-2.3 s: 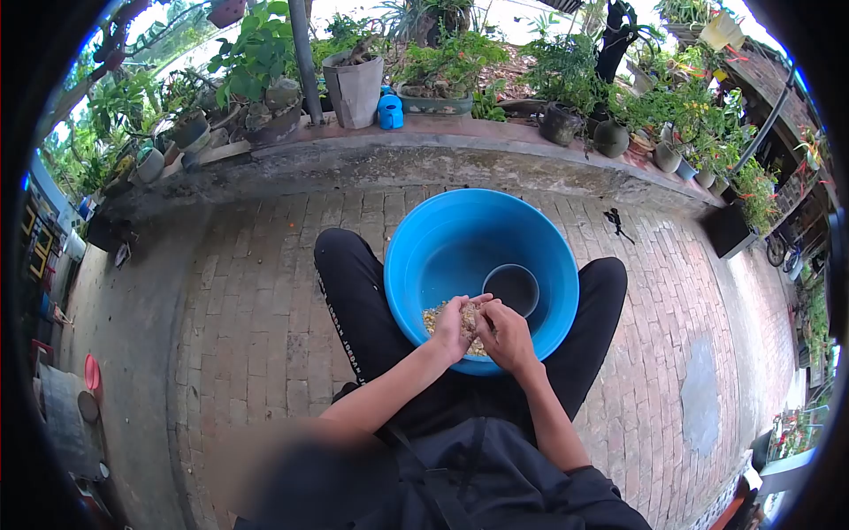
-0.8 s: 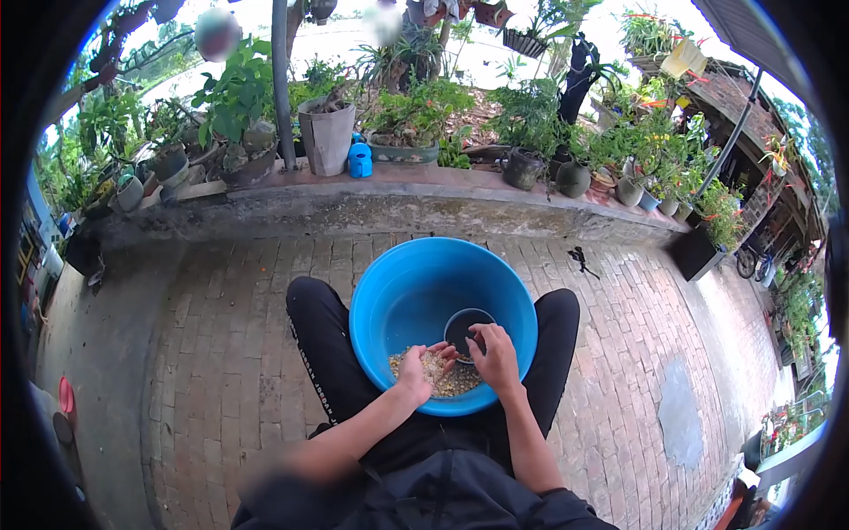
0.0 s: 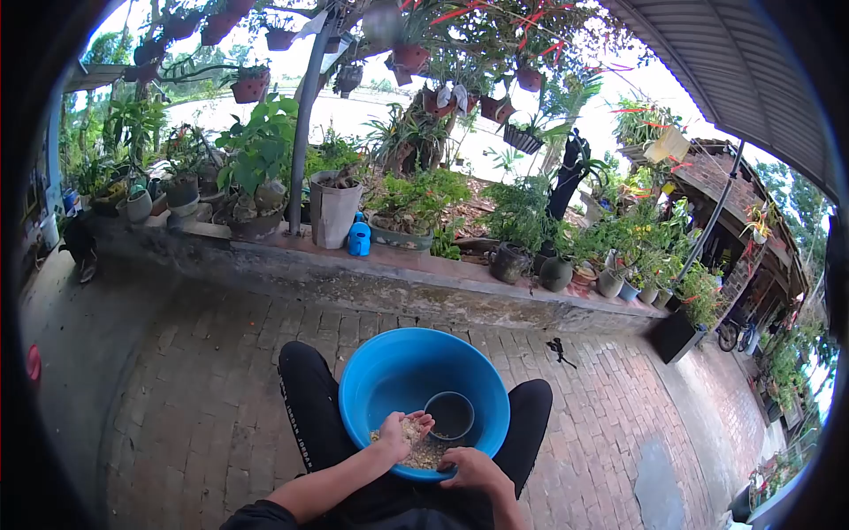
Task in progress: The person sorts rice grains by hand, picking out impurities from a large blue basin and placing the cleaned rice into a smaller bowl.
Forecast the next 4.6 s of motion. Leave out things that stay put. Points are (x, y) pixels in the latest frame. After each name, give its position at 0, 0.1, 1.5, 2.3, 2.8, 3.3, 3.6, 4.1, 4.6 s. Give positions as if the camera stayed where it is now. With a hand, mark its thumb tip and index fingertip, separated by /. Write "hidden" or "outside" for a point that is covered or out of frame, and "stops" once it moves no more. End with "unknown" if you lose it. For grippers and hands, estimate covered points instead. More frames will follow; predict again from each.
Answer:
right hand: (443, 483)/(444, 468) (441, 484)/(442, 469) (427, 461)/(443, 467) (431, 467)/(444, 467) (436, 474)/(446, 470) (434, 447)/(434, 440) (427, 448)/(429, 442) (420, 444)/(425, 440) (421, 447)/(422, 439)

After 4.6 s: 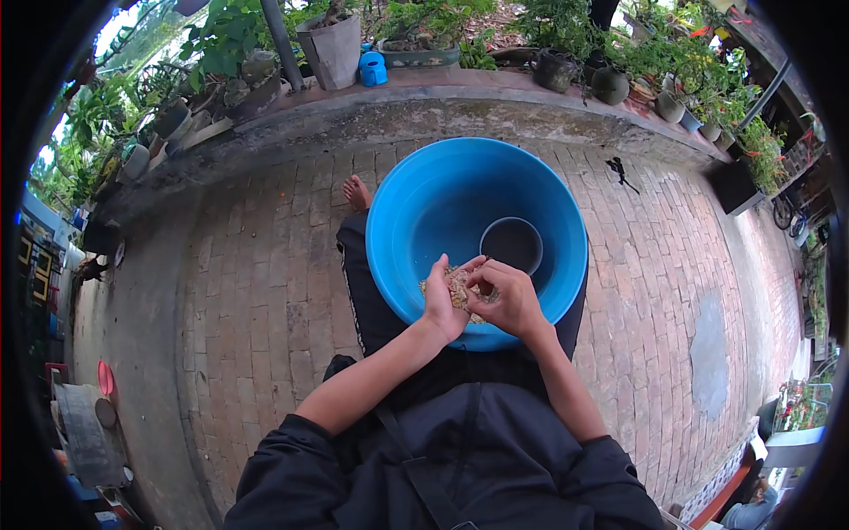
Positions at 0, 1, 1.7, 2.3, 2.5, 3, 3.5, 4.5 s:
left hand: (443, 256)/(483, 256) (444, 260)/(478, 261) (430, 263)/(457, 258) (434, 262)/(462, 259) (440, 261)/(470, 259) (436, 254)/(481, 254) (439, 253)/(487, 256) (441, 252)/(488, 257)
right hand: (473, 296)/(474, 285) (531, 248)/(534, 258) (475, 294)/(481, 293) (517, 260)/(526, 254) (530, 245)/(538, 243) (467, 292)/(468, 285) (464, 296)/(468, 287) (468, 299)/(471, 289)

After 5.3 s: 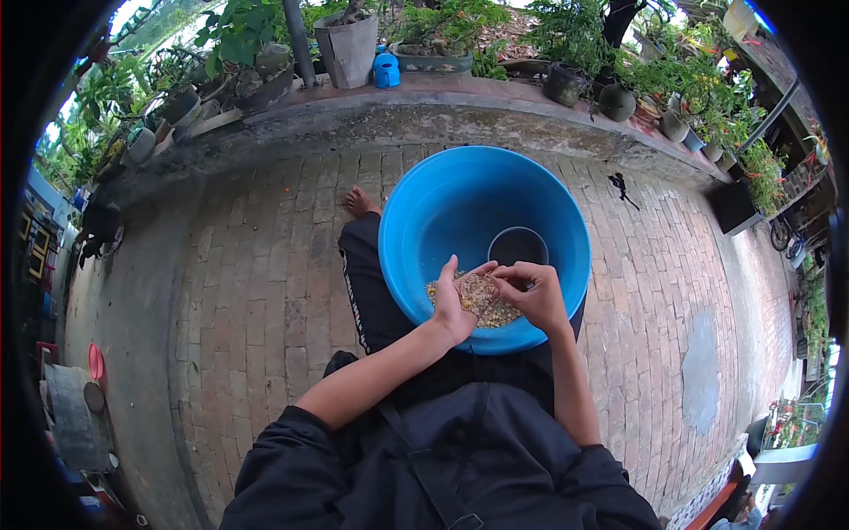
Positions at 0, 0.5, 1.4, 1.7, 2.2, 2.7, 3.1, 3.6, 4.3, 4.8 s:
right hand: (496, 282)/(495, 278) (532, 257)/(534, 257) (469, 302)/(470, 290) (511, 263)/(512, 260) (525, 267)/(528, 265) (481, 309)/(486, 299) (481, 309)/(486, 302) (476, 310)/(478, 304) (477, 312)/(478, 306) (483, 291)/(481, 285)

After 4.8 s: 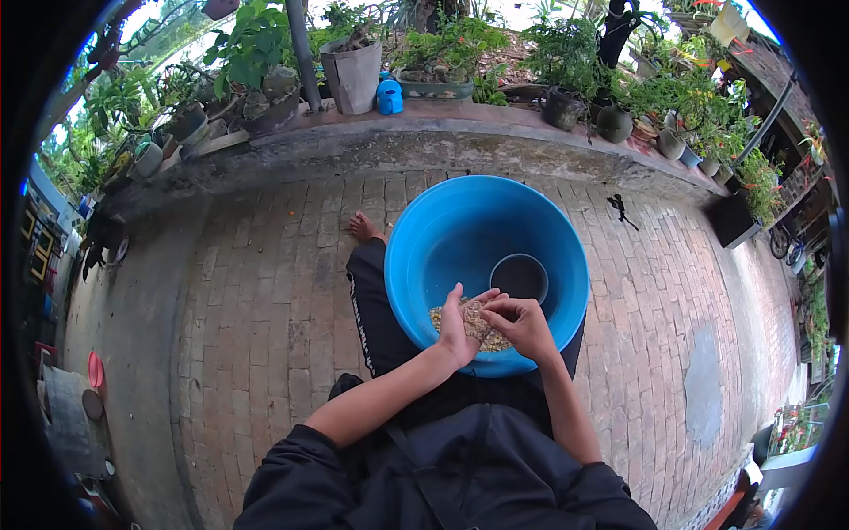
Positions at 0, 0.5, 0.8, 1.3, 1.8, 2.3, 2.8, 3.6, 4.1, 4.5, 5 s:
right hand: (485, 316)/(482, 310) (494, 308)/(490, 307) (490, 309)/(487, 308) (490, 308)/(490, 311) (482, 327)/(482, 318) (479, 335)/(474, 323) (478, 335)/(474, 325) (531, 287)/(532, 285) (490, 325)/(493, 314) (484, 332)/(488, 318) (483, 327)/(488, 320)

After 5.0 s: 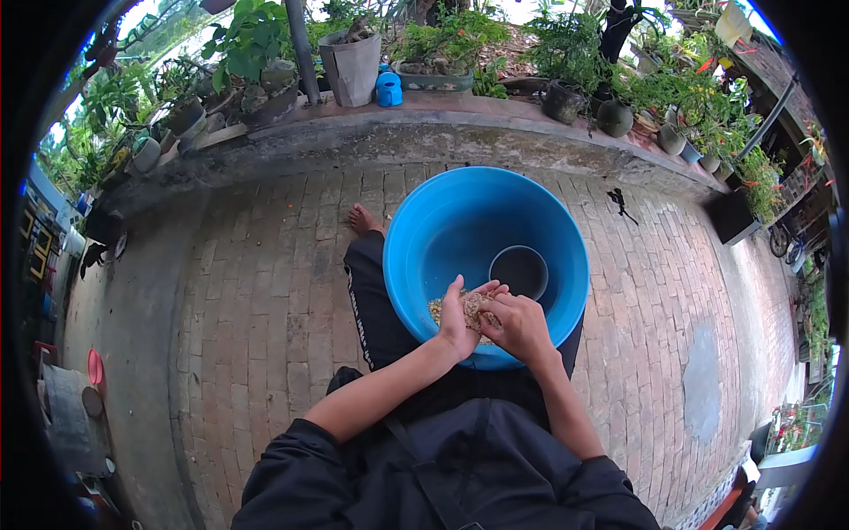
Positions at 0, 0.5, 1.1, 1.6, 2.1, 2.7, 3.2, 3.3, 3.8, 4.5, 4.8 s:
right hand: (483, 319)/(488, 313) (496, 315)/(501, 306) (494, 308)/(497, 299) (501, 297)/(503, 294) (519, 280)/(519, 283) (521, 278)/(523, 274) (509, 288)/(511, 284) (507, 290)/(509, 286) (508, 291)/(509, 286) (515, 289)/(515, 282) (517, 319)/(517, 314)

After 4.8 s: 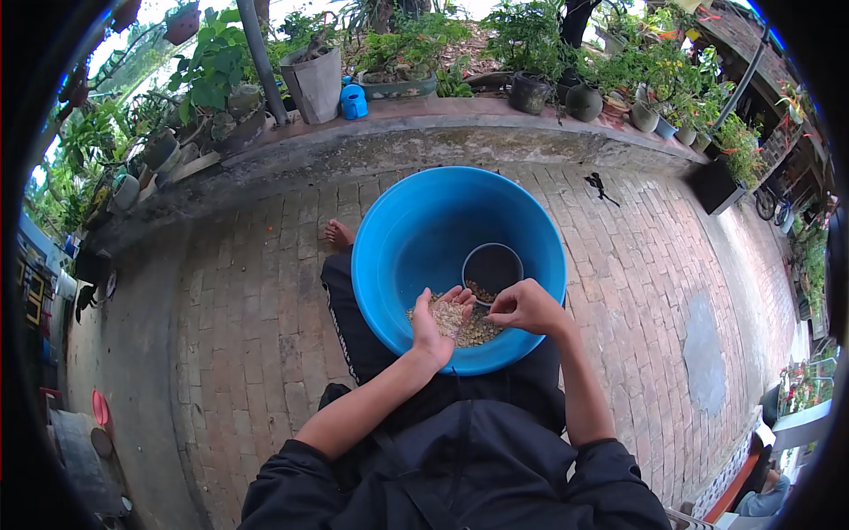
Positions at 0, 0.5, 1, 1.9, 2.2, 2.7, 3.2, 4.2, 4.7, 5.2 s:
left hand: (426, 287)/(459, 287) (424, 287)/(460, 286) (426, 288)/(462, 286) (429, 290)/(463, 288) (430, 289)/(463, 288) (434, 293)/(462, 290) (426, 292)/(447, 289) (424, 276)/(424, 266) (432, 281)/(432, 283) (469, 262)/(464, 262)
right hand: (494, 319)/(494, 313) (465, 322)/(461, 313) (464, 315)/(467, 311) (460, 321)/(460, 314) (479, 305)/(476, 299) (492, 287)/(492, 276) (540, 297)/(572, 269) (548, 307)/(565, 273) stops

